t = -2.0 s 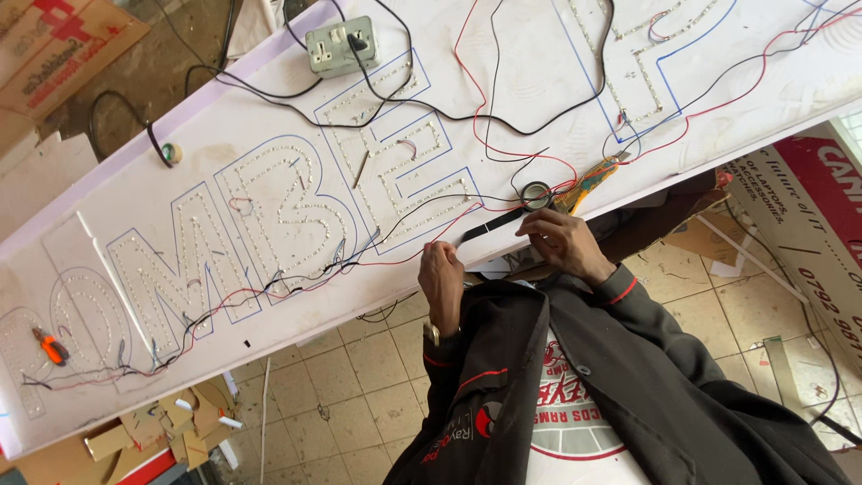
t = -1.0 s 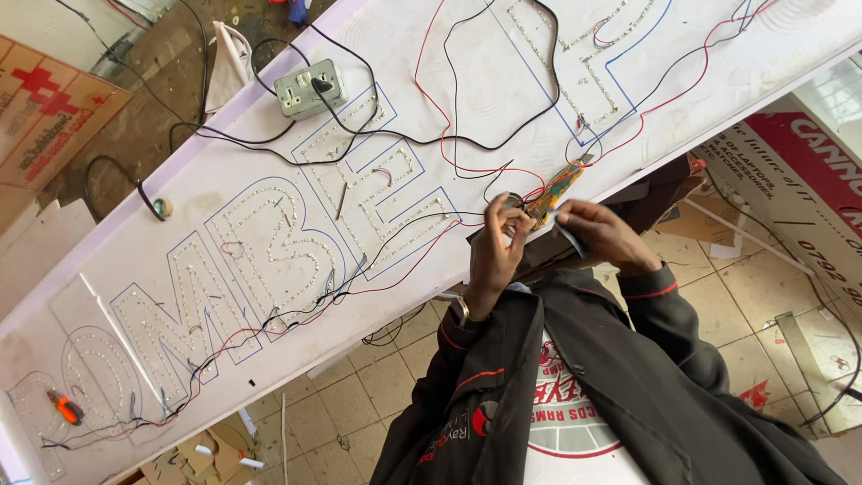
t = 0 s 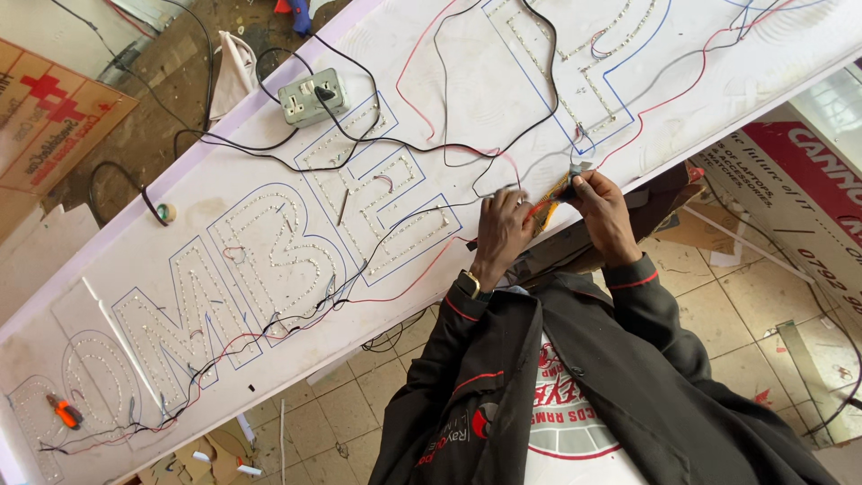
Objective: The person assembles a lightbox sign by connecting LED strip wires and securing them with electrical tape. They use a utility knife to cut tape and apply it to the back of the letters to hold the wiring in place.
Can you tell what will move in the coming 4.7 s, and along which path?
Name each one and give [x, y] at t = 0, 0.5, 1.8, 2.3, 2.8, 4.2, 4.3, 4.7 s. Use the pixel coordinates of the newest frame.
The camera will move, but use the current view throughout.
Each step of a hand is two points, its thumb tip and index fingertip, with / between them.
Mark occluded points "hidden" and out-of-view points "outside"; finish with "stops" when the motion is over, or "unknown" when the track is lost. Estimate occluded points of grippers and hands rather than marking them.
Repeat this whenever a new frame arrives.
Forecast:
long red wire: [520, 186] [529, 187] [533, 183] [534, 186] [531, 185] [551, 169] [552, 166] [546, 169]
short piece of black tape: [567, 191] [566, 187] [549, 198] [551, 203] [549, 208] [563, 201] [558, 197] [548, 188]
left hand: [529, 214]/[528, 213] [535, 210]/[541, 200] [533, 207]/[536, 194] [543, 203]/[546, 194] [538, 201]/[545, 195] [555, 210]/[552, 202] [556, 210]/[546, 193] [554, 211]/[553, 209]
right hand: [576, 178]/[568, 182] [577, 169]/[571, 175] [547, 200]/[549, 199] [553, 204]/[553, 205] [547, 205]/[546, 206] [564, 198]/[554, 189] [555, 190]/[550, 183] [538, 189]/[544, 186]

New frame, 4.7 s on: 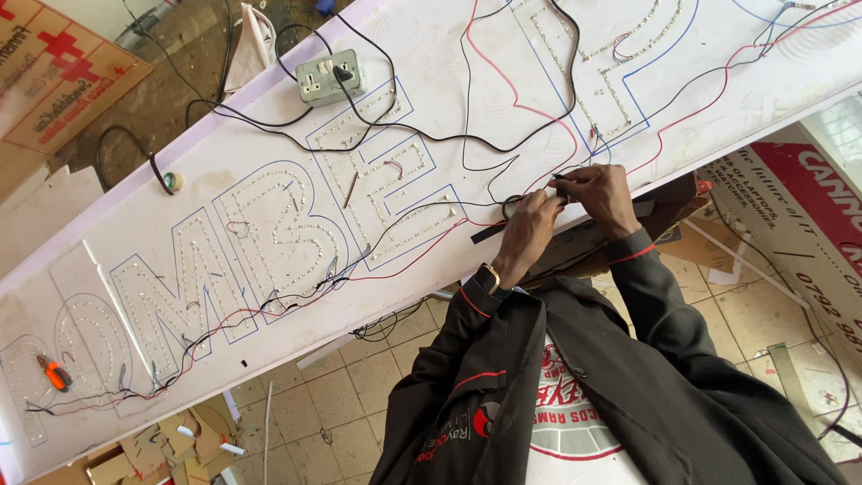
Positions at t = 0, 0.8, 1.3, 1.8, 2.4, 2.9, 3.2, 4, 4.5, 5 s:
short piece of black tape: [559, 185] [571, 211] [567, 187] [572, 211] [572, 207] [566, 199] [568, 198] [567, 204] stops
right hand: [549, 184]/[555, 181] [578, 213]/[572, 209] [565, 191]/[570, 191] [574, 188]/[573, 178] [578, 207]/[577, 203] [569, 193]/[569, 191] [569, 190]/[573, 179] [568, 202]/[573, 200] [571, 201]/[572, 202] [579, 196]/[574, 183]

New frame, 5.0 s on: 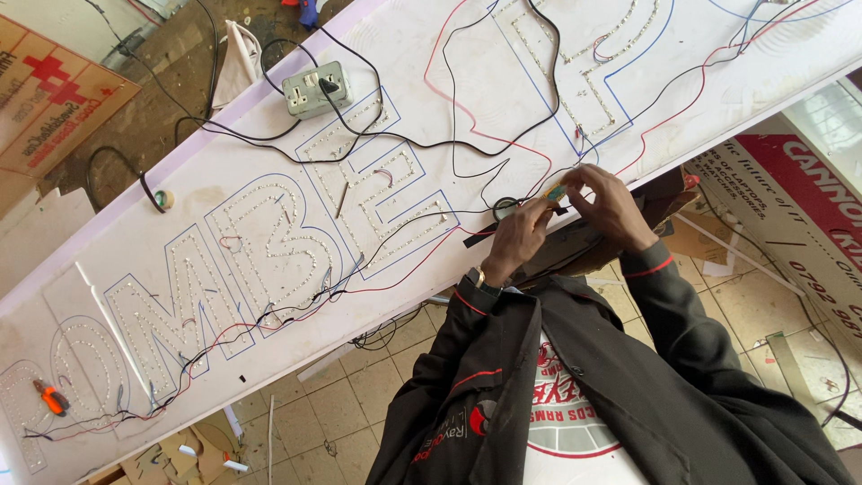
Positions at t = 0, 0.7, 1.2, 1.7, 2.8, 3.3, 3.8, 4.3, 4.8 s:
black electrical tape roll: [506, 210] [506, 210] [506, 210] [506, 210] [506, 210] [506, 210] [506, 210] [505, 220] [559, 195]
left hand: [553, 213]/[561, 208] [549, 212]/[554, 210] [544, 205]/[561, 199] [545, 209]/[548, 210] [539, 200]/[547, 199] [513, 212]/[523, 203] [488, 240]/[484, 227] [503, 238]/[492, 220] [522, 211]/[541, 208]
right hand: [566, 197]/[560, 184] [566, 204]/[568, 203] [560, 208]/[565, 207] [558, 199]/[554, 186] [554, 197]/[563, 209] [548, 201]/[557, 198] [519, 227]/[518, 223] [499, 233]/[512, 229] [554, 218]/[559, 207]

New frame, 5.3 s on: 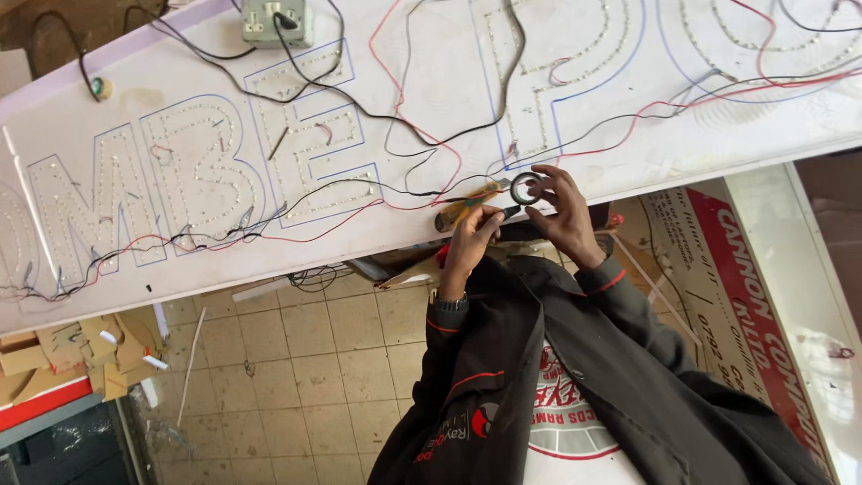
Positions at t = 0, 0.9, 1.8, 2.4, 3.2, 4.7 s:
black electrical tape roll: [525, 189] [605, 190] [741, 132] [795, 129] [840, 123] outside
left hand: [500, 215]/[505, 216] [551, 188]/[549, 186] [617, 149]/[622, 144] [620, 152]/[627, 140] [564, 154]/[567, 146] [599, 170]/[602, 164]
right hand: [526, 210]/[531, 194] [610, 205]/[603, 185] [710, 144]/[706, 145] [772, 143]/[783, 150] [817, 129]/[819, 143] outside

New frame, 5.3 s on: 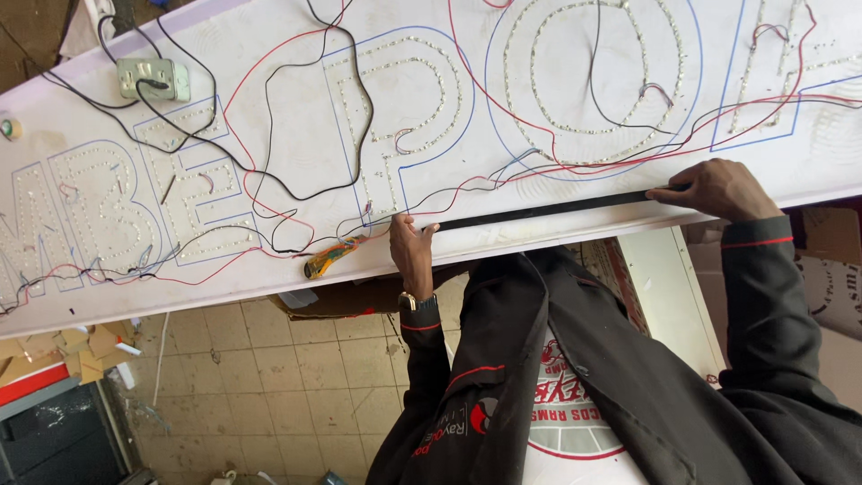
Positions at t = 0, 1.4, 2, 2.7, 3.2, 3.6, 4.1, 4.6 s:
black electrical tape roll: [677, 191] [672, 186] [681, 187] [686, 190] [727, 175] [724, 183] [717, 179] [774, 163]
left hand: [435, 226]/[411, 223] [588, 240]/[546, 205] [654, 232]/[613, 189] [696, 234]/[642, 186] [688, 229]/[615, 194] [714, 226]/[634, 188] [755, 224]/[685, 174] [755, 228]/[686, 167]
right hand: [654, 195]/[668, 196] [652, 187]/[679, 199] [662, 183]/[679, 204] [674, 200]/[674, 201] [705, 178]/[708, 187] [705, 187]/[705, 194] [704, 177]/[696, 183] [757, 171]/[755, 172]

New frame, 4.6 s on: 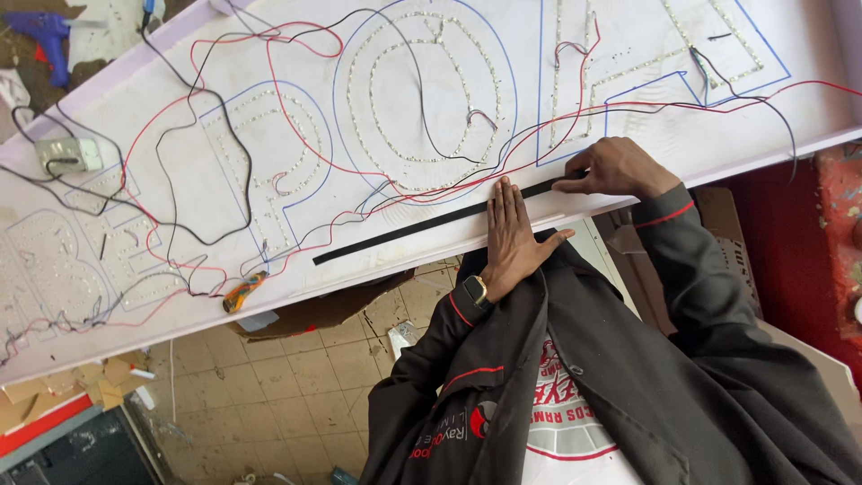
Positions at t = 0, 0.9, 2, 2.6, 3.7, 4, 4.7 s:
black electrical tape roll: [579, 176] [565, 194] [632, 170] stops
left hand: [573, 237]/[515, 184] [539, 198]/[537, 205] [533, 191]/[530, 195] [544, 199]/[540, 170] [530, 229]/[485, 209] [563, 231]/[522, 196] [638, 220]/[601, 167]
right hand: [561, 187]/[570, 184] [555, 206]/[567, 199] [607, 176]/[631, 175] [605, 176]/[628, 175] [606, 166]/[629, 169] [605, 166]/[631, 170] [600, 169]/[629, 166]

